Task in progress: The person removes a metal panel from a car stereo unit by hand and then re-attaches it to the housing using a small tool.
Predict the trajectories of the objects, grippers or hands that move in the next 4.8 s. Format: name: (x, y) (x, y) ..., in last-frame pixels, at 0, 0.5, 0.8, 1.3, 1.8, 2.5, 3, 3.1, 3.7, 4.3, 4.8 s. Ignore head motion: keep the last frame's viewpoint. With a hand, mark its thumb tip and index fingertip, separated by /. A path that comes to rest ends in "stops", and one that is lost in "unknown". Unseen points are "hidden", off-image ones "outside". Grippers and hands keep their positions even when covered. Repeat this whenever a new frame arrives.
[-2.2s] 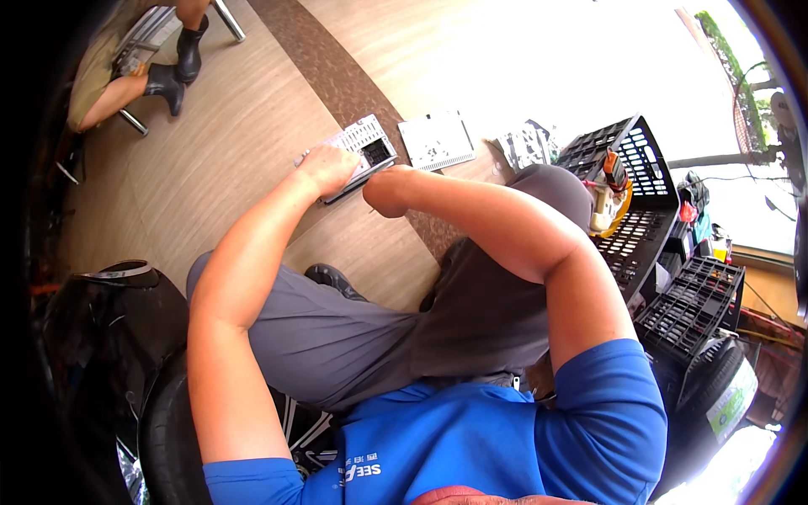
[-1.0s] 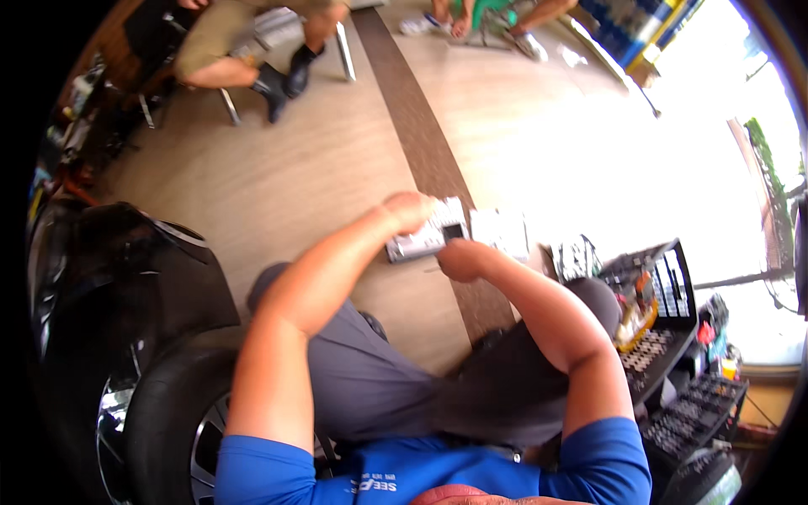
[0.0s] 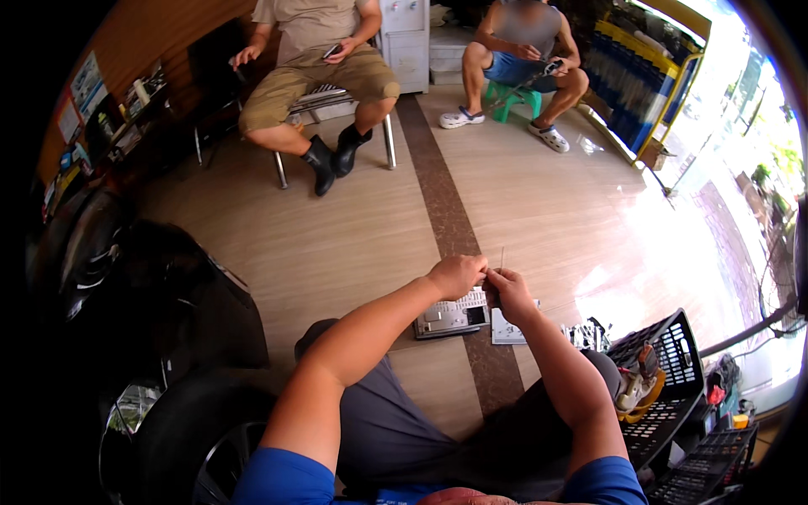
perforated metal panel: (452, 309) (452, 309) (452, 309) (452, 309) (452, 309) (452, 309) (458, 310) (454, 309) (476, 262) (479, 258) (488, 242)
small screwdriver: (501, 268) (526, 277) (529, 307) hidden hidden (521, 253) (509, 253) (504, 253) (517, 246) (519, 250) (525, 253)
left hand: (484, 274)/(479, 271) (456, 269)/(452, 255) (443, 277)/(439, 263) (453, 269)/(451, 253) (443, 273)/(441, 257) (444, 296)/(443, 282) (449, 305)/(452, 295) (445, 303)/(450, 294) (465, 255)/(466, 248) (466, 252)/(465, 250) (464, 235)/(467, 231)
right hand: (490, 270)/(485, 281) (515, 283)/(516, 289) (523, 326)/(524, 329) (540, 336)/(541, 337) (523, 330)/(525, 327) (511, 258)/(513, 261) (499, 257)/(499, 256) (499, 260)/(500, 261) (508, 251)/(508, 252) (508, 255)/(508, 256) (515, 245)/(508, 255)

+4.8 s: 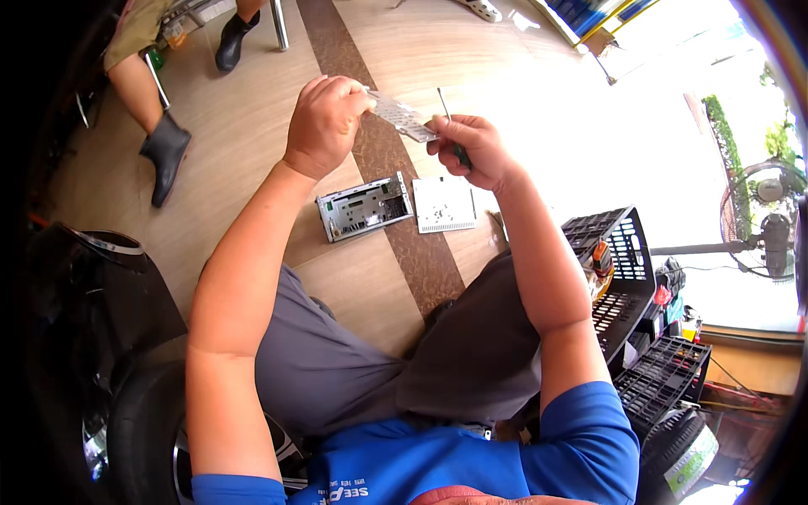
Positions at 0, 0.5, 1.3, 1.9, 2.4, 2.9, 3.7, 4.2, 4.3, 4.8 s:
perforated metal panel: (398, 116) (389, 102) (398, 91) (396, 104) (403, 97) (446, 148) (457, 192) (460, 182) stops
small screwdriver: (452, 129) (441, 133) (445, 128) (446, 127) (447, 120) hidden hidden hidden hidden (433, 207)
left hand: (362, 111)/(366, 105) (363, 112)/(370, 102) (358, 104)/(358, 88) (364, 174)/(360, 154) (354, 165)/(354, 142) (352, 167)/(353, 144) (340, 165)/(340, 144) (341, 125)/(337, 80) (350, 111)/(342, 64) (360, 164)/(358, 134)
right hand: (438, 118)/(428, 132) (426, 129)/(418, 139) (427, 128)/(421, 137) (431, 128)/(428, 138) (431, 123)/(429, 136) (459, 161)/(463, 171) (474, 200)/(477, 205) (357, 80)/(343, 46) (423, 30)/(418, 5) (431, 220)/(428, 204)

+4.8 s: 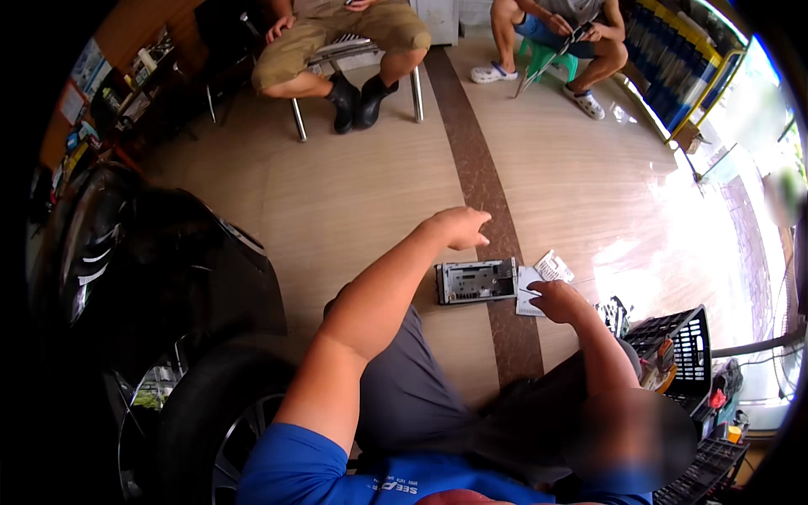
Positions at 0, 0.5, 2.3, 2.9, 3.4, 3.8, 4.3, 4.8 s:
car stereo housing: (477, 282) (477, 282) (478, 283) (478, 284) (474, 280) (489, 266) (461, 278) (472, 273)
small screwdriver: (534, 292) hidden (539, 280) (540, 274) (541, 277) (534, 279) (525, 281) (520, 282)
left hand: (485, 243)/(487, 218) (480, 254)/(483, 229) (510, 254)/(500, 244) (503, 265)/(498, 261) (491, 266)/(488, 262) (471, 252)/(469, 248) (437, 266)/(435, 261) (446, 263)/(445, 261)
right hand: (531, 302)/(531, 288) (525, 314)/(529, 302) (535, 289)/(538, 280) (535, 286)/(539, 276) (536, 288)/(539, 274) (530, 281)/(532, 271) (524, 290)/(526, 278) (519, 292)/(523, 281)

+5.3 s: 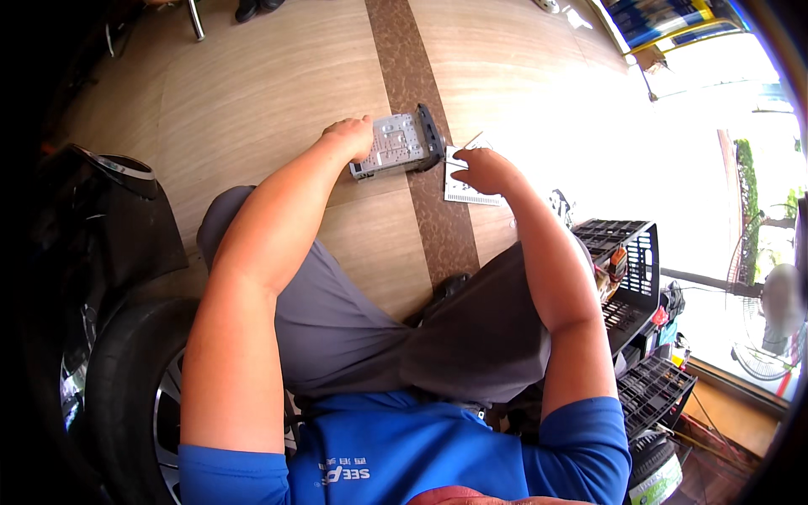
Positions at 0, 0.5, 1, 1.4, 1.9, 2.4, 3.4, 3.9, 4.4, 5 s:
small screwdriver: (461, 165) (458, 164) (455, 163) (452, 161) (451, 160) (451, 162) (441, 151) (446, 157) (444, 151) (441, 161)
left hand: (362, 141)/(362, 122) (372, 174)/(379, 123) (378, 179)/(382, 124) (386, 182)/(403, 134) (389, 193)/(416, 154) (392, 187)/(418, 152) (380, 159)/(375, 142) (382, 174)/(409, 141) (378, 174)/(405, 142) (378, 180)/(406, 146)
right hand: (455, 175)/(457, 159) (453, 171)/(456, 154) (447, 170)/(453, 155) (443, 168)/(446, 146) (442, 172)/(447, 154) (444, 172)/(448, 154) (462, 162)/(440, 153) (455, 163)/(440, 157) (446, 158)/(446, 152) (443, 164)/(440, 160)

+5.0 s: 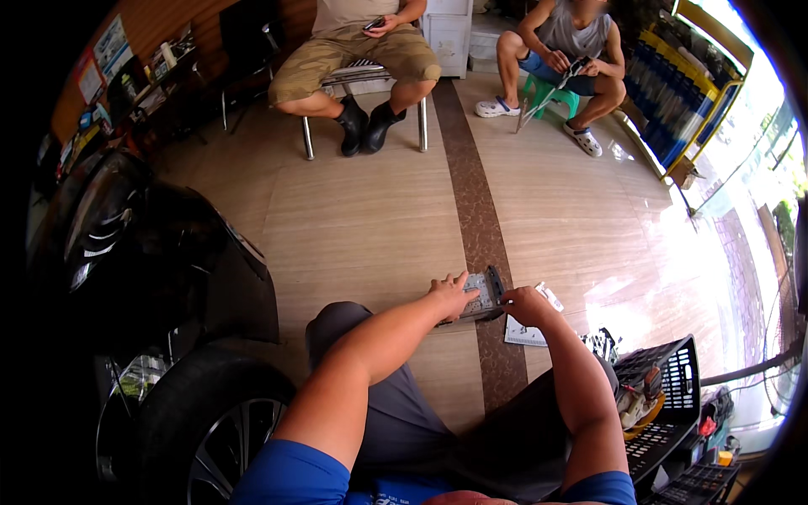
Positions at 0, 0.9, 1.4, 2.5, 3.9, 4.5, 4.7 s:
right hand: (506, 306)/(505, 303) (500, 292)/(501, 286) stops

